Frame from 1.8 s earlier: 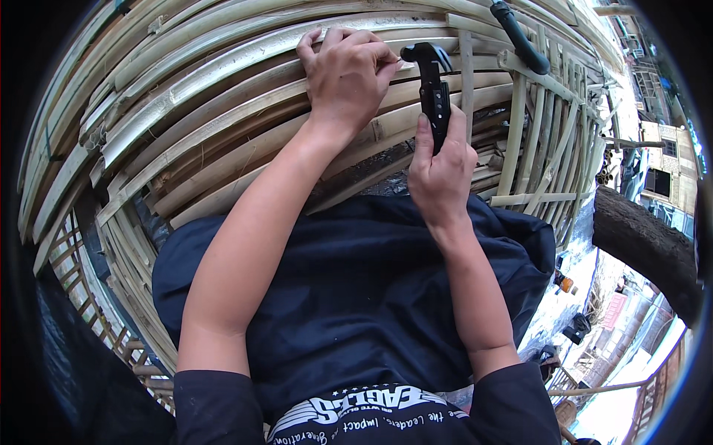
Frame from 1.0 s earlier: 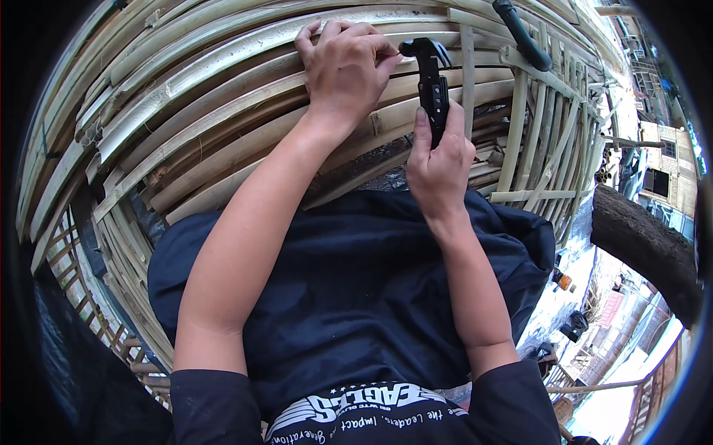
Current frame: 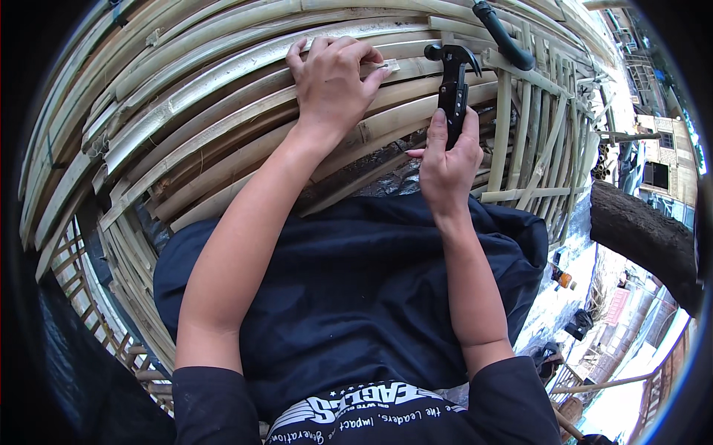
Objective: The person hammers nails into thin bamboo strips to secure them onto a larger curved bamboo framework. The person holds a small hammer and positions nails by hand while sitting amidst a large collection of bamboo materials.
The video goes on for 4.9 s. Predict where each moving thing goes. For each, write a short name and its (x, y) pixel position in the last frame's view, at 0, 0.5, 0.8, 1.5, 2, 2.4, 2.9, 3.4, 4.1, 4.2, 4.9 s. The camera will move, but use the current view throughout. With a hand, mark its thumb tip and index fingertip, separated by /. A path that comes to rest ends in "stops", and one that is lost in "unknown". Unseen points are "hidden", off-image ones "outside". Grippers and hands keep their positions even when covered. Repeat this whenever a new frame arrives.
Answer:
black multitool claw hammer: (452, 89) (450, 86) (442, 87) (424, 96) (428, 103) (441, 100) (450, 98) (447, 98) (443, 97) (443, 96) (436, 97)
thin bamboo strip: (237, 117) (227, 123) (228, 122) (236, 126) (239, 130) (245, 130) (258, 149) (261, 147) (266, 144) (266, 143) (269, 136)
small metal nail: (385, 66) hidden hidden hidden hidden hidden (388, 100) (388, 100) (388, 100) (386, 103) (378, 96)
left hand: (388, 69)/(373, 61) (342, 88)/(340, 63) (339, 87)/(339, 72) (348, 84)/(341, 74) (351, 84)/(345, 74) (353, 86)/(347, 71) (372, 89)/(375, 51) (369, 95)/(391, 79) (375, 97)/(381, 86) (376, 97)/(379, 87) (370, 103)/(377, 94)
right hand: (435, 109)/(441, 106) (434, 106)/(436, 105) (429, 109)/(430, 107) (415, 121)/(421, 112) (412, 130)/(427, 111) (422, 125)/(436, 112) (431, 122)/(442, 112) (429, 118)/(440, 112) (426, 117)/(436, 111) stops

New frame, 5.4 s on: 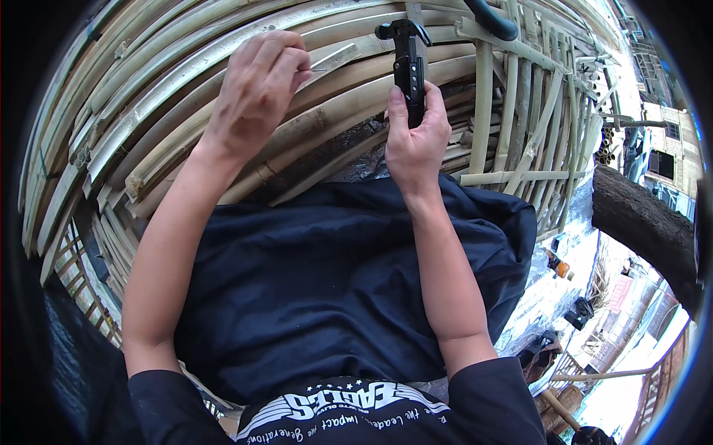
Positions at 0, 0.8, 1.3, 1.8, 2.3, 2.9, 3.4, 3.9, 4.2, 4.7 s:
black multitool claw hammer: (408, 67) (424, 66) (421, 66) (417, 64) (419, 62) (429, 63) (431, 62) (437, 61) (397, 65) (382, 66)
thin bamboo strip: (228, 133) (220, 155) (220, 156) (221, 159) (247, 178) (246, 169) (241, 161) (195, 102) (209, 111) (199, 126)
small metal nail: (316, 72) (270, 139) hidden hidden hidden hidden (282, 145) (294, 71) hidden hidden
left hand: (303, 72)/(301, 64) (261, 146)/(263, 140) (264, 143)/(266, 137) (269, 143)/(272, 136) (265, 129)/(271, 120) (300, 154)/(306, 149) (285, 147)/(294, 141) (278, 74)/(277, 68) (286, 76)/(289, 69) (298, 64)/(300, 56)
right hand: (391, 88)/(403, 84) (407, 86)/(408, 90) (403, 87)/(407, 90) (397, 88)/(402, 89) (401, 84)/(405, 86) (411, 82)/(413, 84) (410, 81)/(412, 84) (419, 79)/(419, 84) (386, 85)/(392, 86) (371, 87)/(379, 85)

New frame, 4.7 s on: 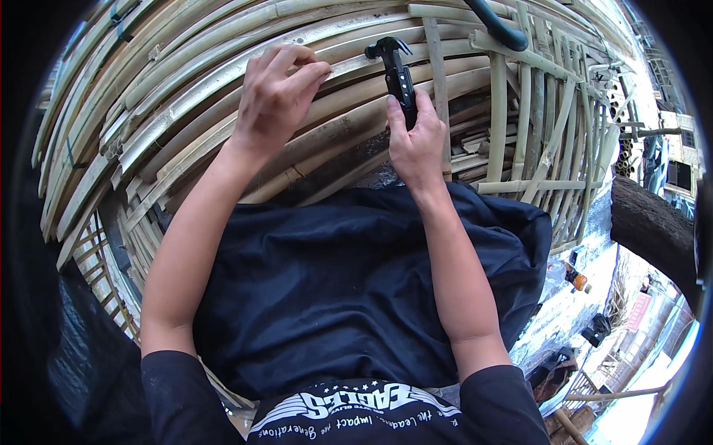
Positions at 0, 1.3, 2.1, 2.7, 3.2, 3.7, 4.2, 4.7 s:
black multitool claw hammer: (399, 78) (414, 74) (418, 77) (414, 82) (424, 84) (420, 76) (414, 72) (401, 81)
thin bamboo strip: (228, 129) (247, 111) (245, 117) (242, 118) stops
left hand: (321, 75)/(322, 68) (367, 55)/(362, 52) stops
right hand: (389, 97)/(397, 95) (402, 95)/(412, 88) (402, 103)/(417, 87) (400, 106)/(415, 90) (397, 106)/(412, 95) (399, 101)/(414, 85) (397, 102)/(414, 89) (395, 103)/(410, 92)

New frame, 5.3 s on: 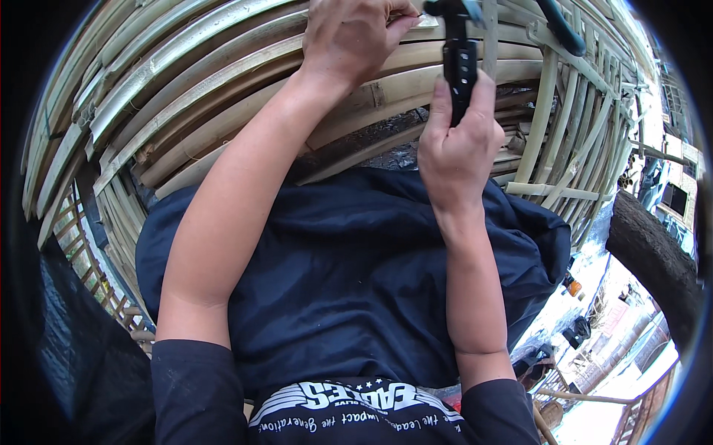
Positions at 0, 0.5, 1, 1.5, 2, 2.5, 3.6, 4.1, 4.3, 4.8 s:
black multitool claw hammer: (459, 56) (451, 60) (471, 60) (492, 64) (499, 63) (498, 55) (522, 53) (522, 54) (522, 55) (542, 63)
left hand: (419, 17)/(410, 16) (417, 19)/(409, 19) (418, 18)/(409, 19) (417, 16)/(409, 17) (417, 14)/(409, 15) (418, 13)/(411, 14) (363, 26)/(358, 16) (284, 36)/(281, 30) (281, 32)/(281, 24) (273, 64)/(288, 43)
right hand: (447, 81)/(470, 68) (432, 89)/(453, 76) (447, 80)/(467, 69) (447, 84)/(469, 73) (445, 81)/(467, 72) (453, 77)/(472, 72) (492, 73)/(499, 76) (497, 76)/(505, 76) (496, 77)/(505, 77) (516, 78)/(517, 83)

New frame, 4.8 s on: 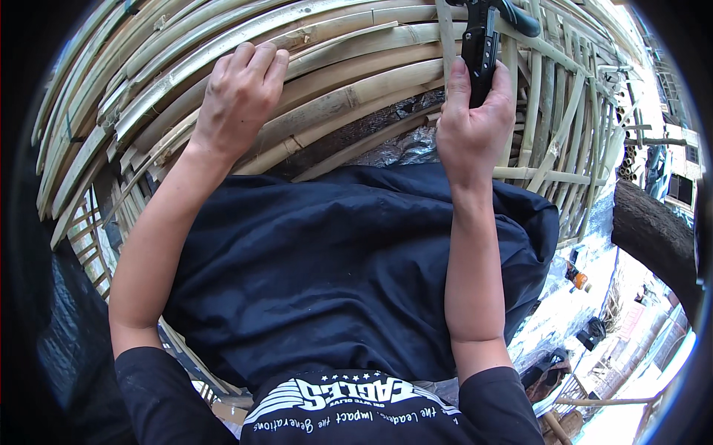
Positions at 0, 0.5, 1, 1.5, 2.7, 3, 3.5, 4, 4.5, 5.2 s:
black multitool claw hammer: (480, 42) (464, 41) (495, 43) (464, 52) (442, 48) (452, 49) (446, 46) (443, 34) (440, 21) (432, 18)
thin bamboo strip: (239, 85) (244, 83) (255, 73) (267, 76) (263, 70) (265, 71) (262, 72) (264, 70) (265, 64) (262, 73)
left hand: (266, 77)/(277, 60) (265, 76)/(274, 61) (286, 74)/(312, 50) (294, 75)/(313, 47) (284, 74)/(308, 49) (286, 75)/(308, 51) (288, 73)/(307, 51) (350, 55)/(352, 40) (347, 50)/(352, 33) (349, 57)/(352, 37)
right hand: (457, 59)/(464, 65) (440, 61)/(449, 65) (471, 58)/(470, 70) (419, 67)/(441, 80) (397, 65)/(420, 63) (411, 58)/(426, 59) (407, 50)/(422, 54) (404, 37)/(420, 46) (399, 28)/(416, 37) (393, 26)/(413, 40)

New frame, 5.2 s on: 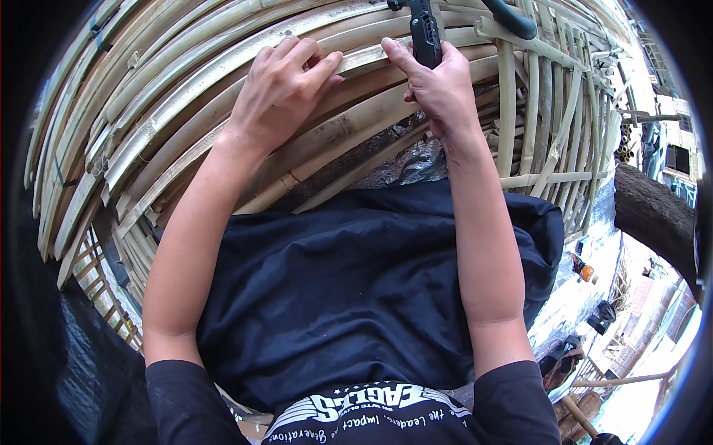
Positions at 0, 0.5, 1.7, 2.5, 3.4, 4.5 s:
black multitool claw hammer: (423, 28) (421, 20) (437, 64) (421, 75) (427, 70) (447, 78)
small metal nail: hidden (381, 33) (388, 43) (380, 47) (387, 43) (386, 54)
left hand: (338, 79)/(339, 56) (378, 53)/(376, 30) (383, 48)/(373, 43) (384, 48)/(371, 44) (388, 45)/(372, 45) (389, 58)/(375, 47)
right hand: (382, 41)/(404, 53) (380, 40)/(400, 56) (423, 89)/(435, 89) (421, 98)/(437, 83) (421, 93)/(435, 85) (432, 102)/(444, 98)

